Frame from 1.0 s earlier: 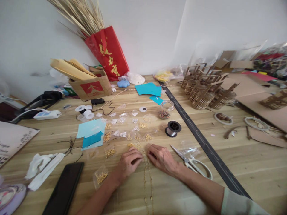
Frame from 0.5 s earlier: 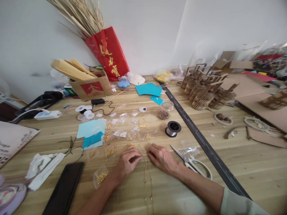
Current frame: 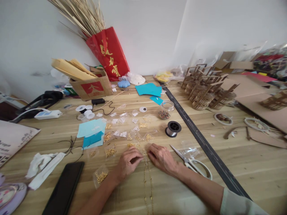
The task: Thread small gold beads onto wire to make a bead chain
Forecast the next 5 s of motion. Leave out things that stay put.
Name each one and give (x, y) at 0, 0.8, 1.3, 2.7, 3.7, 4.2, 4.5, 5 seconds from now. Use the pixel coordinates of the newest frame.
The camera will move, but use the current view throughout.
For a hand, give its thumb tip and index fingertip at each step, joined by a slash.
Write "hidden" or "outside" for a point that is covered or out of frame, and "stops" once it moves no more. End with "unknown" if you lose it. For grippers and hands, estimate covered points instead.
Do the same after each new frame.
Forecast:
left hand: (143, 158)/(144, 160) (145, 161)/(145, 164) (145, 160)/(145, 163) (150, 152)/(151, 155) (150, 151)/(152, 153) (150, 151)/(150, 153) stops
right hand: (150, 152)/(150, 156) (150, 152)/(149, 155) (150, 152)/(149, 155) (162, 144)/(163, 148) (152, 154)/(149, 151) (153, 152)/(151, 153) (152, 151)/(151, 152) (152, 149)/(151, 152)

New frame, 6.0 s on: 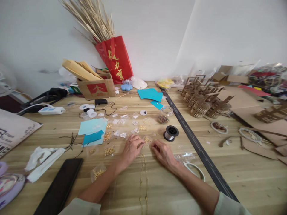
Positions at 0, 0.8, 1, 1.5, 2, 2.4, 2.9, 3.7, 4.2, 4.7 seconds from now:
left hand: (144, 144)/(145, 145) (148, 144)/(147, 148) (148, 144)/(147, 148) (147, 144)/(147, 145) (148, 146)/(152, 144) (146, 141)/(148, 139) (143, 142)/(145, 141) (141, 141)/(143, 141) stops
right hand: (154, 147)/(152, 149) (154, 146)/(152, 149) (154, 146)/(152, 149) (154, 146)/(153, 148) (156, 142)/(156, 144) (156, 142)/(156, 145) (156, 141)/(155, 144) (156, 142)/(154, 144) (156, 143)/(154, 144) (155, 145)/(153, 146)

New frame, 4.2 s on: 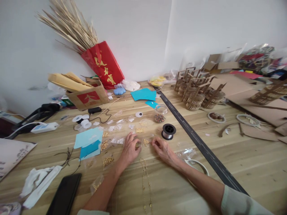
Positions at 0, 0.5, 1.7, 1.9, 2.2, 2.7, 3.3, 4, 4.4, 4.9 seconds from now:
right hand: (154, 144)/(153, 146) (153, 147)/(151, 148) (157, 156)/(148, 149) (157, 155)/(148, 149) (156, 155)/(149, 151) (156, 155)/(148, 150) (157, 156)/(149, 151) (156, 156)/(149, 152) (156, 156)/(148, 150) (153, 151)/(148, 150)

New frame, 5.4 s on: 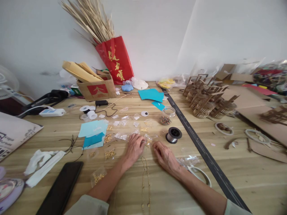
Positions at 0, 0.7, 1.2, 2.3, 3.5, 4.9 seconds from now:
left hand: (144, 142)/(145, 143) (144, 142)/(146, 143) (147, 144)/(149, 142) (152, 149)/(152, 138) (150, 148)/(150, 152) (148, 142)/(147, 143)
right hand: (156, 149)/(155, 151) (156, 148)/(155, 150) (159, 141)/(159, 144) (158, 140)/(160, 144) (160, 156)/(158, 159) (153, 153)/(153, 155)

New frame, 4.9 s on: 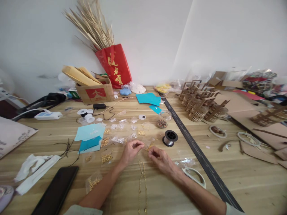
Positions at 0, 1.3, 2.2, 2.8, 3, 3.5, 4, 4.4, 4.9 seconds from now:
left hand: (145, 145)/(145, 146) (144, 156)/(142, 155) (144, 157)/(142, 156) stops
right hand: (150, 156)/(150, 158) (148, 158)/(148, 161) stops

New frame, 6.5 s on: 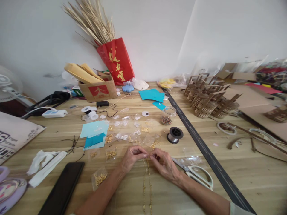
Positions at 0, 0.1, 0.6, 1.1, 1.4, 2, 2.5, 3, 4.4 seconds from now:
right hand: (150, 157)/(151, 161) (151, 157)/(151, 161) (151, 157)/(150, 160) (151, 155)/(150, 158) (151, 155)/(149, 157) (152, 156)/(149, 154) (153, 156)/(149, 155) (153, 156)/(150, 155) (153, 159)/(151, 159)

